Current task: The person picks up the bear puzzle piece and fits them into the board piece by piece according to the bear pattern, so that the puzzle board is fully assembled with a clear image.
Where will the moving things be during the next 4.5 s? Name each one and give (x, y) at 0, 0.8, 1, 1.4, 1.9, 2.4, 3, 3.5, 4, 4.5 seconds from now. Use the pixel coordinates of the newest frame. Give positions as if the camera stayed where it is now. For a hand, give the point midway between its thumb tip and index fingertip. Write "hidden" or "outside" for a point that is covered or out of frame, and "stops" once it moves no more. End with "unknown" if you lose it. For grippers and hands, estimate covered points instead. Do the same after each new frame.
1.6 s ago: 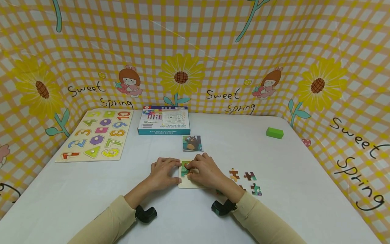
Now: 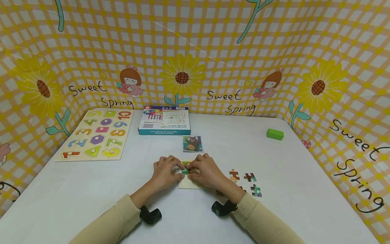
right hand: (198, 172) (198, 172) (198, 172) (198, 172) (211, 167) (233, 167) (246, 174) stops

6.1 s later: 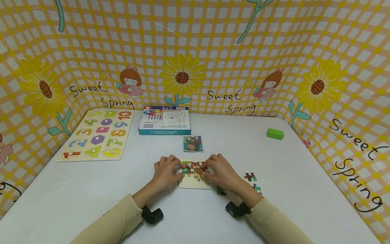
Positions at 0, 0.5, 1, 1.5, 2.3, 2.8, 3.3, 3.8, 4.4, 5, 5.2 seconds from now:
right hand: (212, 171) (209, 171) (208, 172) (208, 173) (208, 173) (208, 173) (212, 172) (237, 167) (260, 172) (262, 176) (262, 176)

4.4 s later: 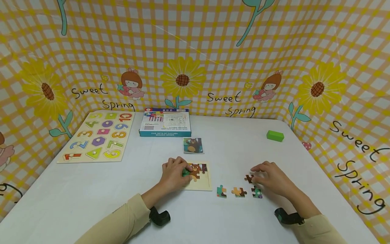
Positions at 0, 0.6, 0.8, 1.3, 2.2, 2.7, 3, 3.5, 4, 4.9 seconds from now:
dark brown and teal puzzle piece: (250, 178) (251, 179) (250, 179) (251, 178) (234, 174) (212, 174) (207, 175) stops
right hand: (261, 174) (262, 177) (262, 178) (262, 178) (247, 174) (226, 175) (220, 174) (216, 174) stops

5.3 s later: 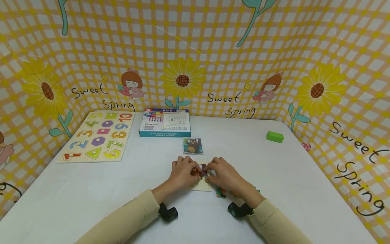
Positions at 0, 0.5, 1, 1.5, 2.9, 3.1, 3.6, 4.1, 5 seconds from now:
left hand: (210, 174) (210, 174) (198, 171) (192, 178) (192, 182) stops
right hand: (216, 174) (216, 174) (216, 175) (216, 175) (226, 180) (229, 183) (233, 190) (234, 193) (234, 193)

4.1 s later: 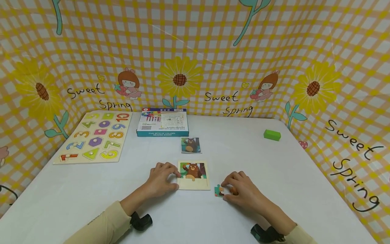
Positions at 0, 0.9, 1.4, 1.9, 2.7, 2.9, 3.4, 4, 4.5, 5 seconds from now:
teal and tan corner puzzle piece: (219, 191) (219, 191) (217, 189) (204, 183) (187, 181) (186, 181) stops
right hand: (232, 191) (232, 192) (231, 189) (218, 184) (201, 181) (200, 181) (199, 182) (198, 182) stops

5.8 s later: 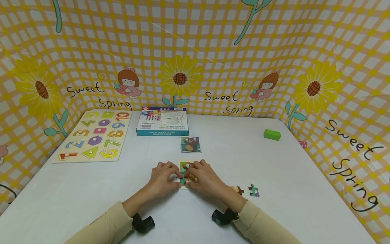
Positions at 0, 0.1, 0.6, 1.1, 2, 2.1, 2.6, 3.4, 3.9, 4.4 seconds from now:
tan and brown edge puzzle piece: (238, 190) (238, 190) hidden hidden (236, 191) (236, 191) (236, 191) (230, 188) (208, 183) (195, 181)
right hand: (196, 181) (196, 181) (206, 179) (228, 181) (249, 190) (249, 190) (249, 190) (243, 187) (222, 182) (210, 180)

